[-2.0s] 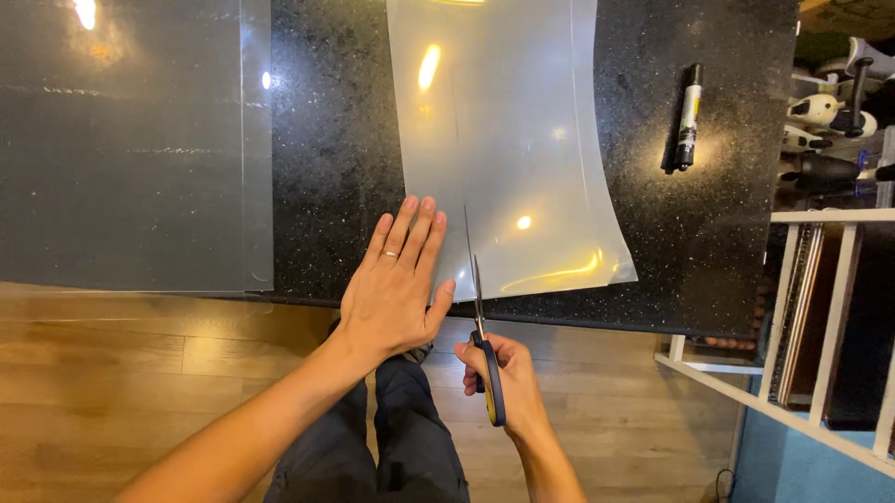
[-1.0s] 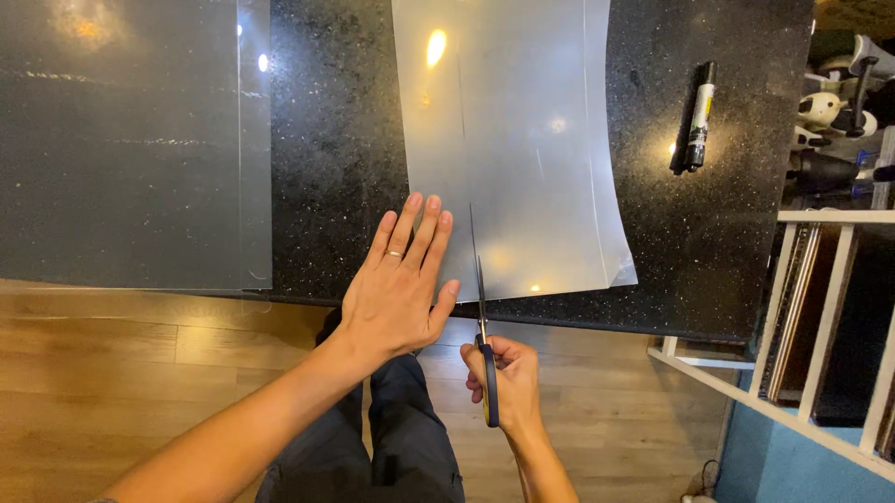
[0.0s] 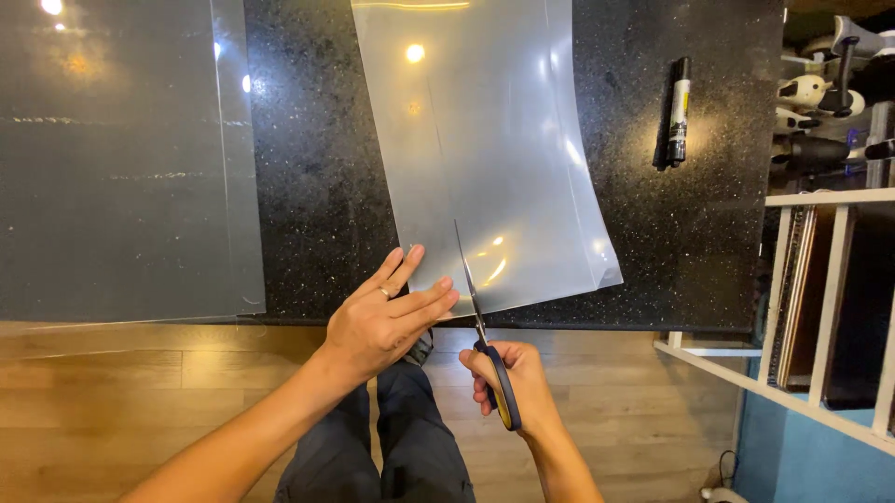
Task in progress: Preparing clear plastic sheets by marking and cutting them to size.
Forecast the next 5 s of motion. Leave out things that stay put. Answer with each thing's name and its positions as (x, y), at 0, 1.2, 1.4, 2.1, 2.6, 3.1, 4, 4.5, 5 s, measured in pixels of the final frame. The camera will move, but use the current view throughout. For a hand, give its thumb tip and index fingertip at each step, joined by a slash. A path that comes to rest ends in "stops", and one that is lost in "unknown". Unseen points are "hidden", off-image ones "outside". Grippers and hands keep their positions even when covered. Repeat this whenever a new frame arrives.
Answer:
navy and yellow scissors: (481, 338) (475, 330) (475, 330) (484, 366) (498, 348) (485, 361) (475, 346) (478, 339) (478, 335)
long folded clear plastic sheet: (478, 140) (469, 140) (469, 140) (473, 139) (472, 141) (466, 147) (461, 141) (455, 133) (450, 134)
left hand: (442, 317)/(455, 289) (441, 331)/(455, 302) (442, 331)/(455, 305) (444, 334)/(448, 310) (437, 344)/(445, 318) (439, 363)/(448, 338) (425, 152)/(393, 74) (427, 153)/(394, 73) (410, 143)/(399, 76)
right hand: (464, 353)/(477, 375) (457, 341)/(468, 360) (459, 341)/(466, 359) (467, 360)/(473, 402) (474, 356)/(489, 389) (471, 368)/(502, 394) (458, 357)/(476, 386) (450, 344)/(462, 375) (456, 342)/(465, 366)

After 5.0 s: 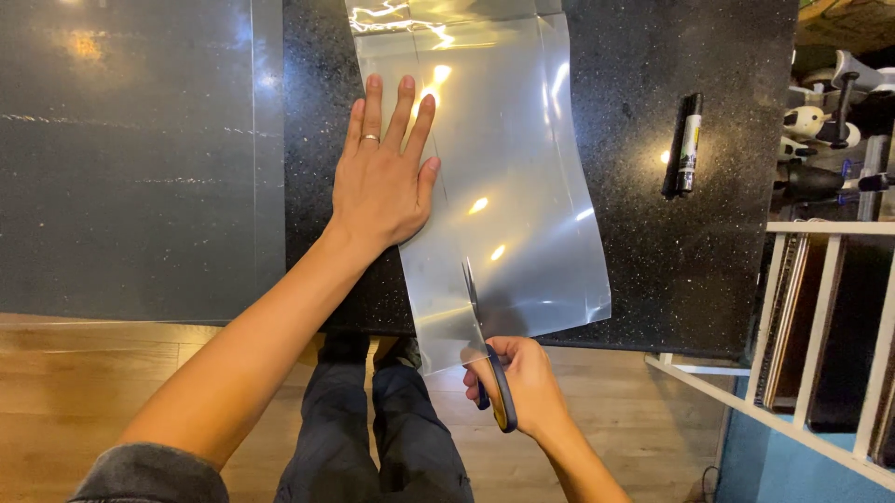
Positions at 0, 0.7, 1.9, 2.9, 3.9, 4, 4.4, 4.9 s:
navy and yellow scissors: (487, 348) (489, 345) (484, 328) (476, 342) (478, 324) (480, 319) (476, 320) (474, 300)
left hand: (434, 161)/(428, 97) (425, 156)/(428, 96) (426, 158)/(427, 97) (425, 194)/(428, 133) (416, 172)/(388, 89) stops
right hand: (466, 354)/(473, 377) (473, 358)/(484, 378) (463, 335)/(482, 363) (458, 347)/(477, 376) (458, 328)/(482, 361) (455, 324)/(480, 357) (463, 332)/(486, 356) (451, 304)/(481, 339)

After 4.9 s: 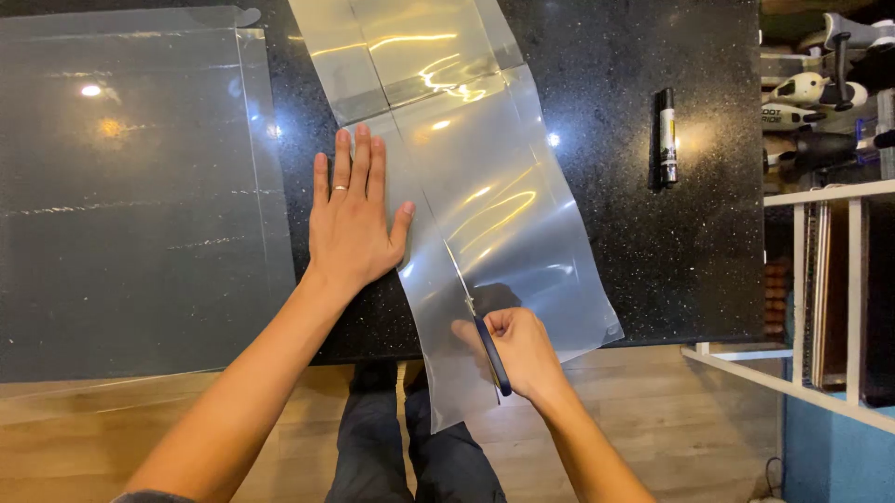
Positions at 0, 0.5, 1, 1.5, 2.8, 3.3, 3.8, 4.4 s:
navy and yellow scissors: (477, 319) (488, 370) (496, 389) (506, 389) (494, 370) (487, 362) (467, 277) (434, 137)
long folded clear plastic sheet: (450, 170) (453, 200) (462, 219) (456, 194) (450, 173) (452, 157) (454, 157) (442, 164)
left hand: (409, 207)/(373, 137) (413, 243)/(376, 182) (416, 255)/(371, 177) (418, 256)/(378, 172) (412, 248)/(379, 174) (405, 159)/(363, 103) (409, 157)/(341, 108) (371, 117)/(330, 91)
right hand: (456, 325)/(488, 354) (471, 376)/(503, 402) (478, 399)/(507, 422) (488, 398)/(512, 418) (473, 381)/(485, 396) (471, 373)/(488, 388) unknown

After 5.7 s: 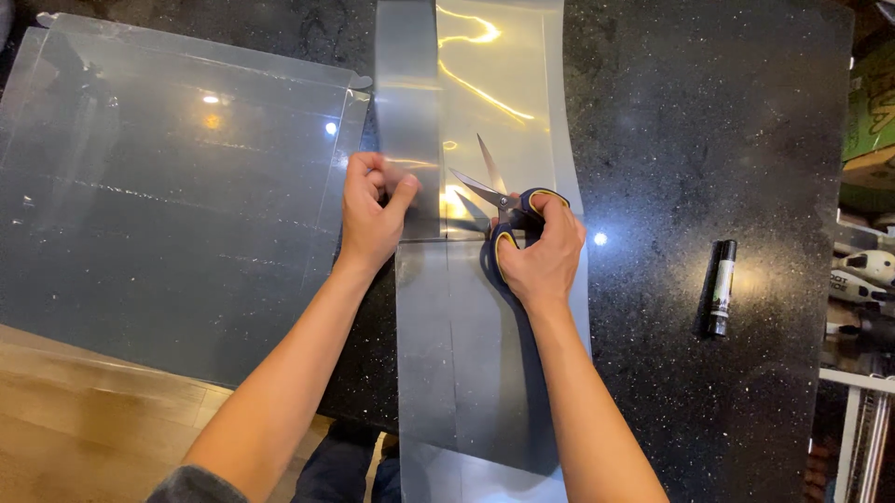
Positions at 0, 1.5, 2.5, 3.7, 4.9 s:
navy and yellow scissors: (512, 210) (509, 210) (551, 171) (529, 321) (445, 294)
long folded clear plastic sheet: (487, 249) (486, 256) (494, 260) (497, 232) (444, 200)
left hand: (411, 181)/(394, 165) (429, 248)/(402, 207) (380, 473)/(439, 387) (402, 427)/(428, 385) (294, 206)/(264, 172)
right hand: (496, 221)/(529, 208) (497, 221)/(530, 203) (529, 160)/(557, 159) (503, 319)/(497, 326) (426, 322)/(473, 295)

